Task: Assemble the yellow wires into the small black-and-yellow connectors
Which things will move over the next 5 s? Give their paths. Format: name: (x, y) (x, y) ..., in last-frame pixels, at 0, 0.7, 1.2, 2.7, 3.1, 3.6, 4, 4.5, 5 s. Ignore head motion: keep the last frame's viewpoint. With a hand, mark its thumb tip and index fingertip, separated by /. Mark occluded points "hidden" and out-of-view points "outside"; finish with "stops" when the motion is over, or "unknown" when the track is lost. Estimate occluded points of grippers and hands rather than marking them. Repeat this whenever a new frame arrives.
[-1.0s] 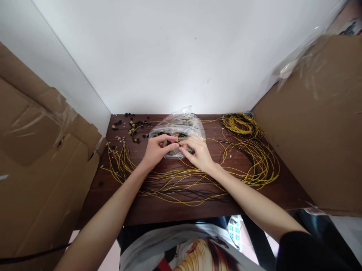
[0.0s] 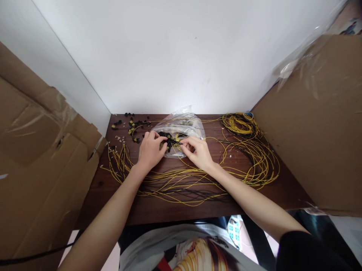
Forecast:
left hand: (166, 143)/(167, 139) (165, 143)/(167, 142) (169, 144)/(171, 144) (155, 142)/(162, 137) (161, 146)/(163, 146) (158, 148)/(166, 140) (158, 143)/(160, 138) (157, 147)/(160, 140) (153, 146)/(157, 141)

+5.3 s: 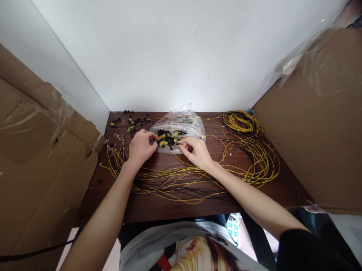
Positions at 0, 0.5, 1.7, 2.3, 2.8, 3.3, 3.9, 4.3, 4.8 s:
small yellow connector: hidden hidden hidden hidden (149, 135) (146, 133) (169, 138) (171, 137) (175, 139)
left hand: (156, 142)/(158, 140) (156, 140)/(157, 133) (140, 134)/(143, 126) (147, 135)/(150, 131) (150, 136)/(151, 135) (146, 133)/(148, 132) (170, 141)/(170, 138) (172, 139)/(169, 136) (177, 139)/(172, 135)

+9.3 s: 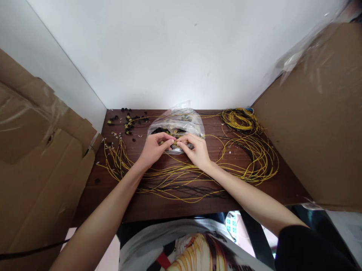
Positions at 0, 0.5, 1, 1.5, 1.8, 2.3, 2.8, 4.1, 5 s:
small yellow connector: (175, 141) (175, 141) (175, 140) (175, 140) (175, 140) (176, 140) (173, 135) (182, 139) (177, 133)
left hand: (176, 141)/(176, 141) (178, 141)/(176, 142) (177, 138)/(176, 137) (176, 139)/(176, 139) (175, 138)/(175, 138) (177, 143)/(178, 138) (172, 135)/(175, 133) (179, 142)/(184, 141) (176, 138)/(178, 132)
right hand: (178, 143)/(177, 144) (178, 143)/(177, 144) (179, 142)/(177, 143) (178, 142)/(177, 143) (178, 142)/(177, 143) (179, 140)/(178, 141) (190, 130)/(185, 129) (185, 133)/(181, 130) (183, 130)/(182, 130)

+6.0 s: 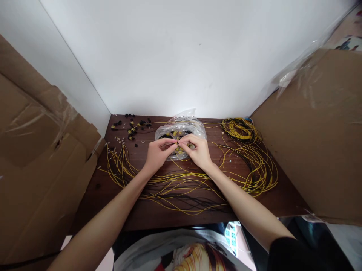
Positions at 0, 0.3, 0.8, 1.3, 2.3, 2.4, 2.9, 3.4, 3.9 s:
yellow wire: (219, 147) (219, 148) (218, 147) (218, 147) (218, 147) (218, 148) (219, 147) (224, 146) (264, 90)
small yellow connector: (178, 144) (178, 144) (178, 142) (178, 143) (178, 144) (177, 145) (179, 145) (163, 135) (130, 120)
small black connector cap: (178, 142) (178, 142) (179, 141) (179, 141) (178, 143) (177, 143) (179, 143) (162, 133) (129, 118)
left hand: (178, 146)/(178, 142) (179, 147)/(177, 143) (179, 145)/(177, 142) (179, 146)/(178, 142) (180, 148)/(176, 145) (180, 148)/(178, 142) (179, 148)/(182, 141) (167, 136)/(163, 131) (131, 116)/(125, 114)
right hand: (181, 144)/(178, 144) (180, 144)/(178, 146) (180, 143)/(179, 142) (181, 144)/(179, 144) (182, 145)/(179, 151) (181, 145)/(178, 150) (180, 144)/(186, 144) (176, 145)/(175, 149) (256, 105)/(252, 108)

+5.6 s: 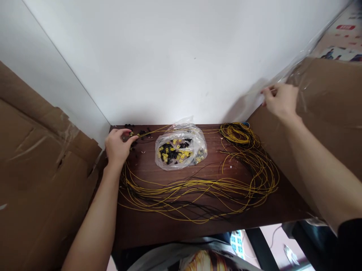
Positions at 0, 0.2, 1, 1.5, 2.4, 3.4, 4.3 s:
yellow wire: (218, 125) (218, 128) (207, 132) stops
yellow wire: hidden hidden hidden (191, 182) (199, 191) (156, 210) (159, 189)
left hand: (137, 136)/(132, 131) (139, 138)/(135, 134) (139, 138)/(133, 133) (152, 144)/(154, 143) (161, 182)/(164, 180) (164, 166)/(163, 172) (159, 187)/(162, 184)
right hand: (262, 93)/(260, 94) (246, 113)/(247, 117) (210, 137)/(204, 136) (195, 181)/(194, 185) (213, 150)/(213, 153) (159, 200)/(160, 205) (157, 195)/(162, 197)

